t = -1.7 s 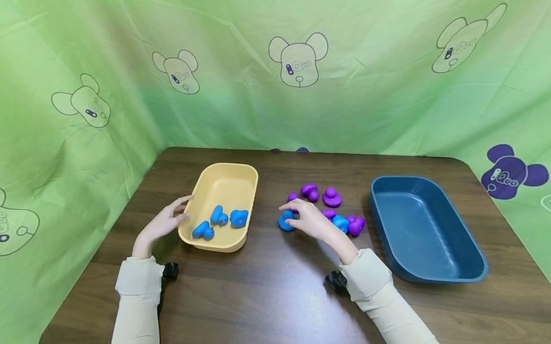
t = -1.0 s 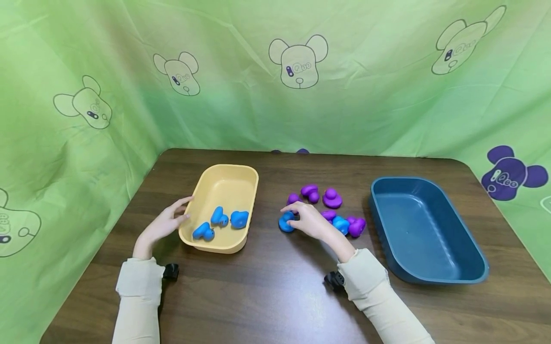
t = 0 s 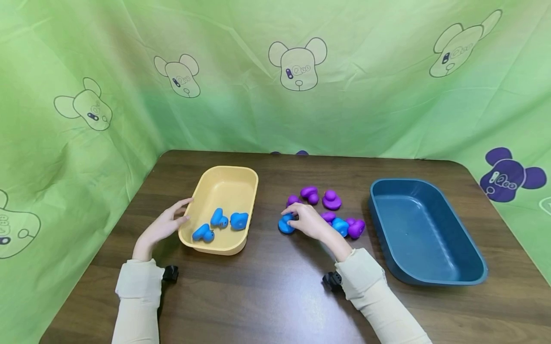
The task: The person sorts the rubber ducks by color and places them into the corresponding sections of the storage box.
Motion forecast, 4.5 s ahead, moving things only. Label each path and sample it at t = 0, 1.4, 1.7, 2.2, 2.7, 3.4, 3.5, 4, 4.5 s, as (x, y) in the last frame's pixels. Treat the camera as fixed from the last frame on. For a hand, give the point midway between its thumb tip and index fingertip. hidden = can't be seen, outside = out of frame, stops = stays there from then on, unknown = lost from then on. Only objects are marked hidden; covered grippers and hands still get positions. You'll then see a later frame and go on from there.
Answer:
blue rubber duck: (287, 224) (278, 212) (274, 207) (268, 202) (258, 200) (247, 200) (247, 200) (243, 201) (242, 201)
right hand: (299, 217) (290, 205) (286, 201) (279, 195) (270, 193) (259, 194) (258, 194) stops

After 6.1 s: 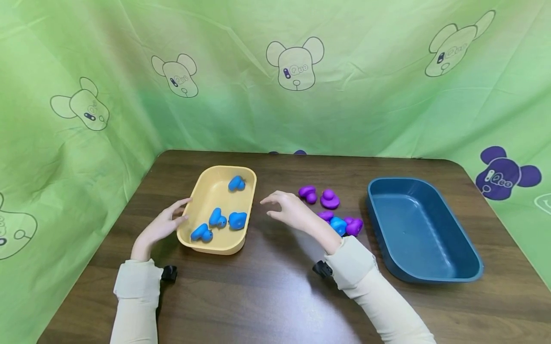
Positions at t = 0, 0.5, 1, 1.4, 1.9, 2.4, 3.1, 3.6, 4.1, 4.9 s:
right hand: (278, 207) (290, 210) (304, 213) (317, 215) (330, 219) (338, 223) (347, 226) stops

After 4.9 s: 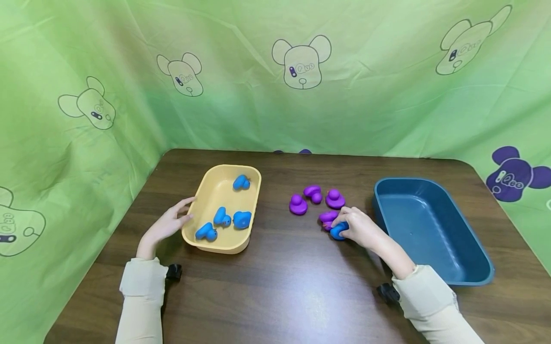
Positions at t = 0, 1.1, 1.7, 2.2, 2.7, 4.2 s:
blue rubber duck: (339, 230) (335, 229) (328, 228) (315, 226) (300, 224) (253, 225)
right hand: (350, 231) (348, 228) (342, 227) (330, 225) (314, 222) (268, 223)

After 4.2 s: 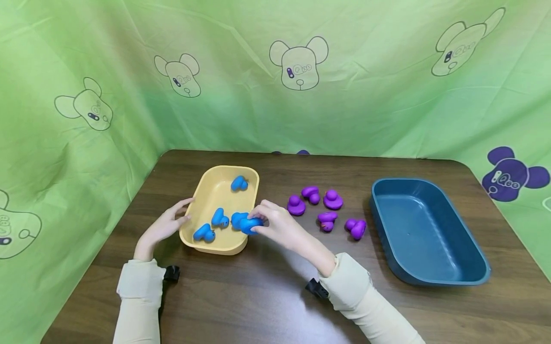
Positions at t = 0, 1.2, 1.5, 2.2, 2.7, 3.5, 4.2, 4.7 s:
blue rubber duck: (251, 226) (234, 229) (232, 231) (232, 237) stops
right hand: (265, 224) (249, 229) (247, 230) (251, 234) (271, 231) (333, 218) (407, 216) (442, 220)

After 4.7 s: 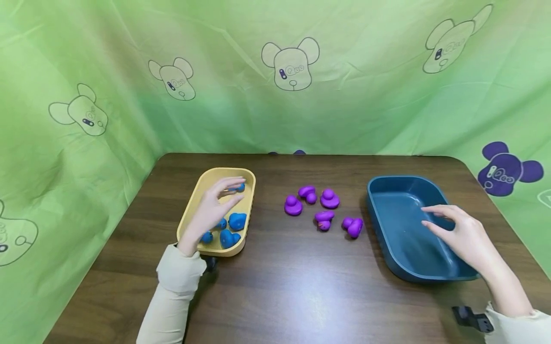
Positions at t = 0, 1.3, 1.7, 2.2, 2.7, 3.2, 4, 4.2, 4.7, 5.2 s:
purple rubber duck: (353, 226) (353, 226) (353, 226) (353, 226) (353, 226) (354, 226) (357, 222) (357, 219) (365, 214) (380, 220)
left hand: (258, 188) (363, 218) (370, 221) (373, 224) (374, 226) (374, 227) (377, 223) (377, 219) (386, 215) (401, 220)
right hand: (436, 216) (478, 226) (476, 227) (476, 228) stops

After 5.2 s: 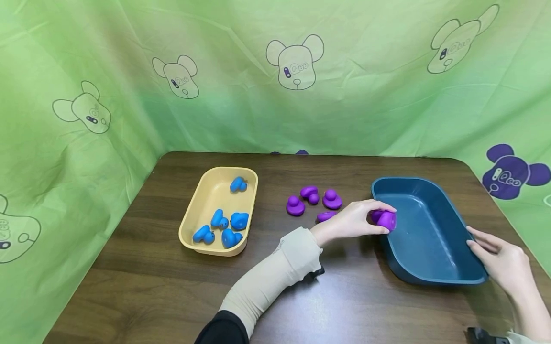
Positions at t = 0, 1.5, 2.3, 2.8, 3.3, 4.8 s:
purple rubber duck: (385, 221) (409, 243) (389, 216) stops
left hand: (406, 221) (431, 247) (412, 236) (392, 227) (372, 218) (347, 215)

